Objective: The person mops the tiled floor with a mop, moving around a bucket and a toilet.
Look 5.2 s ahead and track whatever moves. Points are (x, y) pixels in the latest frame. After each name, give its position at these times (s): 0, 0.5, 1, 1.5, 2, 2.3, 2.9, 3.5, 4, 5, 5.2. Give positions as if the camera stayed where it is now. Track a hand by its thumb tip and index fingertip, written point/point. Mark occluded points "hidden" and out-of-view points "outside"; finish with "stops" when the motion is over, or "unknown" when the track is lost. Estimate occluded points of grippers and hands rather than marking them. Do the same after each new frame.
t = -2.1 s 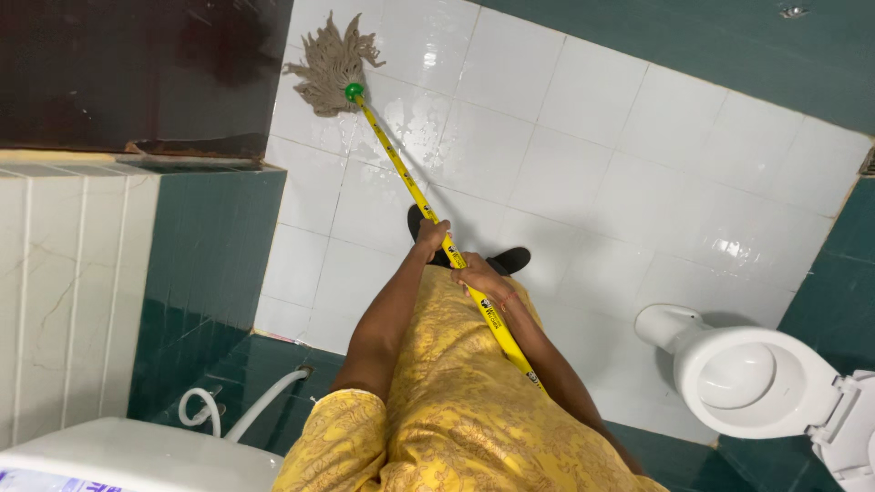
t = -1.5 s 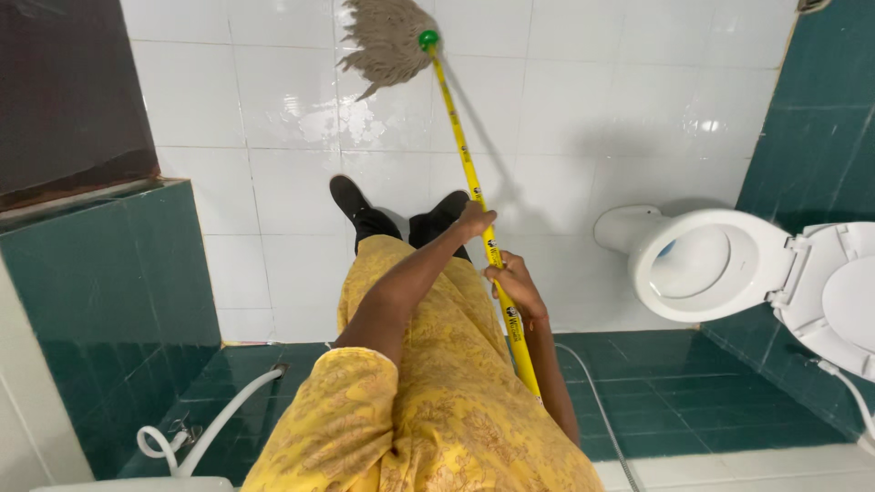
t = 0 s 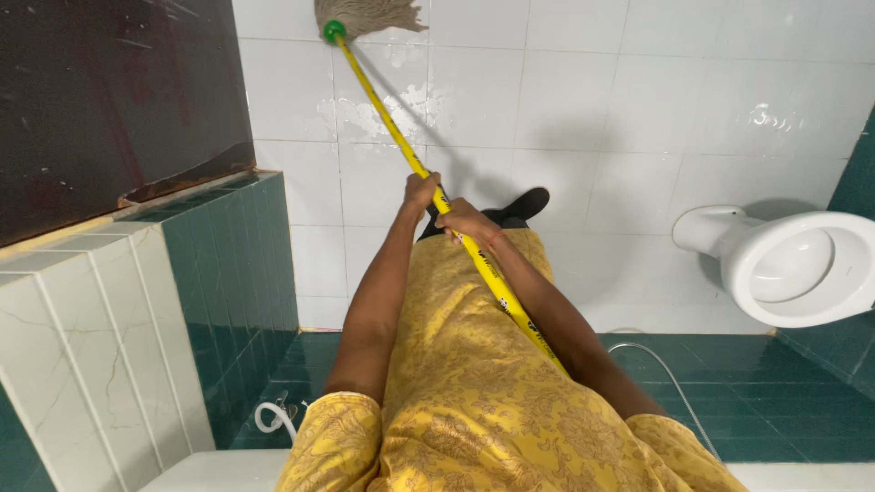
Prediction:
string mop with yellow handle: (412, 157) (436, 170) (575, 164) (690, 215) (690, 223) (711, 184) (784, 140) (761, 122) (721, 152) (788, 48) outside
left hand: (438, 176)/(436, 184) (458, 177)/(454, 185) (580, 184)/(563, 189) (667, 246)/(650, 233) (664, 257)/(646, 232) (679, 220)/(659, 200) (747, 97)/(733, 102) (709, 157)/(692, 155) (672, 176)/(659, 177) (745, 80)/(715, 88) (828, 14)/(787, 39)
right hand: (436, 223)/(443, 220) (469, 234)/(473, 233) (596, 238)/(595, 240) (676, 274)/(668, 267) (673, 259)/(665, 264) (690, 213)/(685, 222) (801, 113)/(790, 119) (709, 144)/(712, 142) (682, 186)/(685, 179) (782, 70)/(762, 73) outside/(874, 4)

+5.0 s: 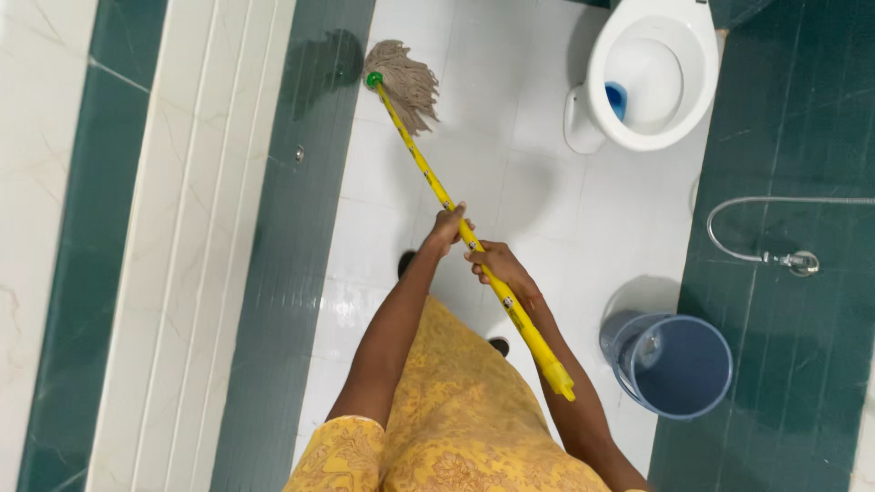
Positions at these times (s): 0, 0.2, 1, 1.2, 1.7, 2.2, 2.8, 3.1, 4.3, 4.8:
string mop with yellow handle: (446, 201) (425, 141) (477, 241) (505, 286) (485, 253) (436, 130) (495, 228) (514, 273) (473, 176) (510, 275)
left hand: (461, 203)/(463, 215) (424, 154)/(436, 169) (495, 254)/(497, 262) (522, 298)/(525, 303) (496, 259)/(501, 266) (436, 178)/(441, 191) (505, 248)/(511, 257) (527, 290)/(526, 301) (458, 227)/(462, 231) (530, 292)/(526, 296)
right hand: (464, 254)/(463, 256) (431, 173)/(428, 179) (500, 321)/(498, 299) (534, 372)/(526, 348) (492, 306)/(488, 291) (436, 181)/(435, 170) (519, 301)/(512, 283) (543, 343)/(536, 329) (489, 239)/(491, 233) (533, 343)/(525, 324)

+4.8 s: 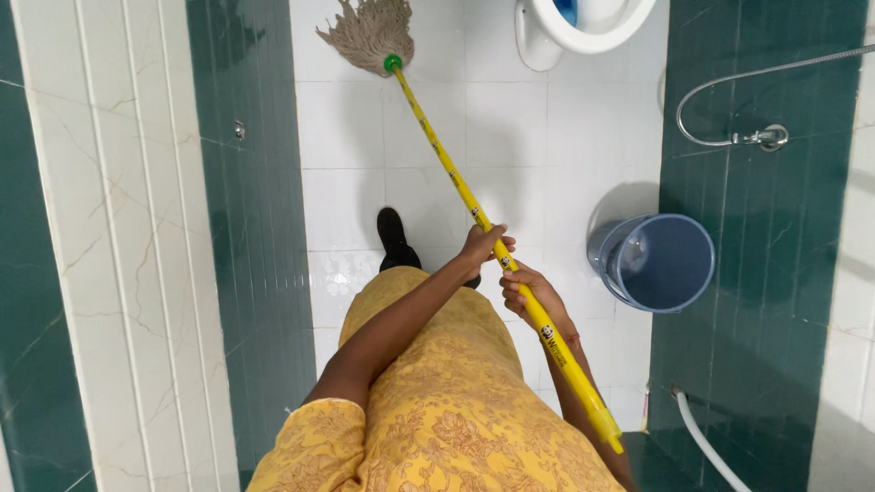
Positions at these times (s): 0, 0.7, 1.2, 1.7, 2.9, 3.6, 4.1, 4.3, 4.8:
string mop with yellow handle: (477, 212) (403, 87) (426, 110) (499, 232) (421, 70) (506, 225) (518, 246) (504, 204) (466, 90)
left hand: (503, 225)/(500, 229) (394, 159)/(403, 166) (431, 170)/(437, 177) (505, 227)/(494, 223) (387, 152)/(400, 163) (508, 219)/(511, 226) (523, 248)/(520, 257) (506, 205)/(502, 208) (424, 174)/(425, 174)
right hand: (507, 273)/(498, 256) (404, 133)/(406, 129) (450, 183)/(451, 169) (540, 317)/(530, 306) (412, 118)/(412, 107) (542, 301)/(535, 287) (545, 321)/(541, 307) (518, 260)/(517, 254) (460, 140)/(463, 124)

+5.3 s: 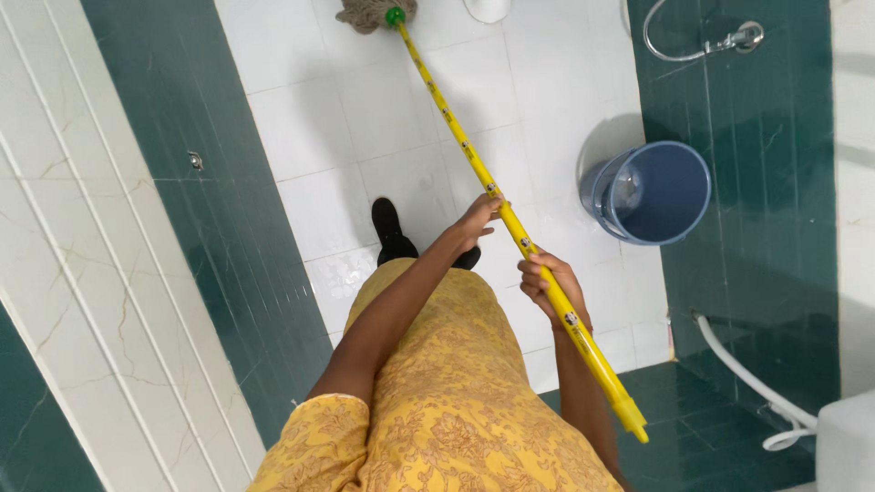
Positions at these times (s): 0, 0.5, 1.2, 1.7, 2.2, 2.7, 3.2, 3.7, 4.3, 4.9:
string mop with yellow handle: (491, 186) (511, 228) (432, 90) (485, 142) (503, 189) (476, 130) (435, 88) (413, 101) (363, 101) (300, 120)
left hand: (495, 193)/(498, 196) (524, 233)/(516, 237) (421, 177)/(422, 184) (476, 175)/(475, 180) (514, 196)/(522, 211) (431, 175)/(438, 183) (375, 158)/(390, 166) (433, 122)/(442, 138) (403, 137)/(409, 151) (345, 152)/(354, 164)
right hand: (533, 252)/(530, 246) (545, 291)/(536, 280) (430, 142)/(434, 124) (509, 191)/(510, 188) (530, 235)/(529, 233) (487, 162)/(491, 163) (438, 129)/(441, 132) (413, 190)/(420, 181) (401, 208)/(404, 193) (354, 220)/(358, 207)

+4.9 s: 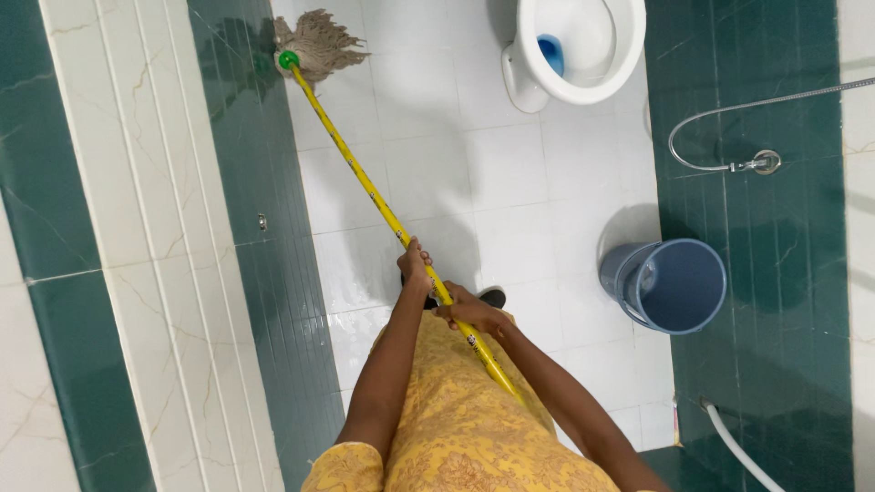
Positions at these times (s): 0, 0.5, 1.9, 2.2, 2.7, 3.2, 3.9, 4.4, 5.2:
string mop with yellow handle: (384, 209) (433, 204) (533, 166) (475, 164) (398, 191) (395, 210) (432, 225) (530, 273) (566, 289)
left hand: (414, 235)/(420, 247) (458, 220)/(459, 227) (553, 216)/(551, 224) (502, 205)/(501, 212) (443, 222)/(445, 229) (437, 239)/(437, 245) (472, 256)/(458, 254) (560, 308)/(534, 302) (577, 331)/(575, 334)
right hand: (432, 312)/(433, 297) (482, 278)/(483, 274) (544, 271)/(548, 267) (501, 260)/(503, 257) (457, 281)/(462, 277) (436, 287)/(439, 286) (478, 308)/(480, 306) (566, 364)/(567, 358) (570, 385)/(572, 384)

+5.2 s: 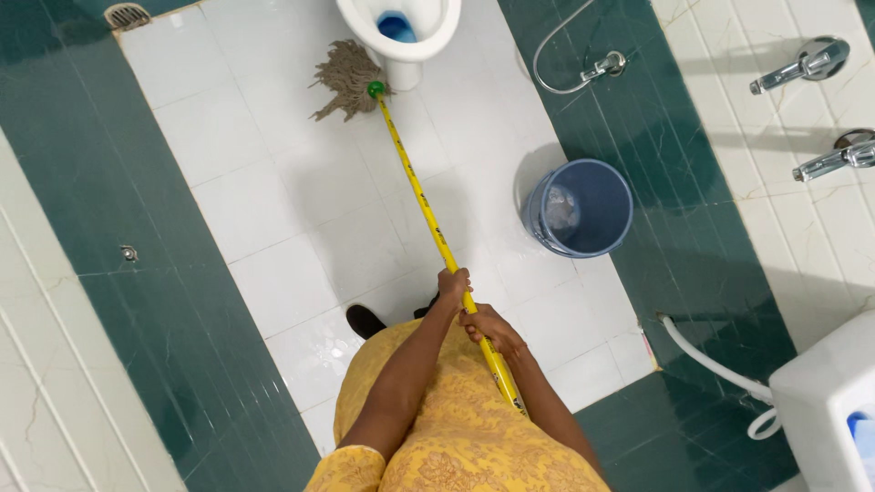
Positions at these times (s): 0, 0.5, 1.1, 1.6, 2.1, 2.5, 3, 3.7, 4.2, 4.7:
string mop with yellow handle: (436, 230) (353, 252) (274, 295) (330, 289) (440, 288) (530, 269) (538, 271) (420, 305) (338, 344) (336, 367)
left hand: (467, 270)/(466, 274) (396, 285)/(398, 289) (339, 307)/(341, 310) (379, 292)/(379, 295) (473, 301)/(453, 303) (552, 280)/(539, 286) (558, 304)/(547, 304) (455, 330)/(452, 334) (388, 353)/(393, 358) (379, 375)/(383, 377)
right hand: (458, 319)/(461, 318) (391, 342)/(393, 343) (350, 361)/(353, 362) (403, 351)/(407, 350) (514, 369)/(515, 367) (580, 369)/(578, 363) (560, 371)/(559, 363) (447, 375)/(448, 378) (391, 405)/(394, 402) (377, 417)/(380, 414)

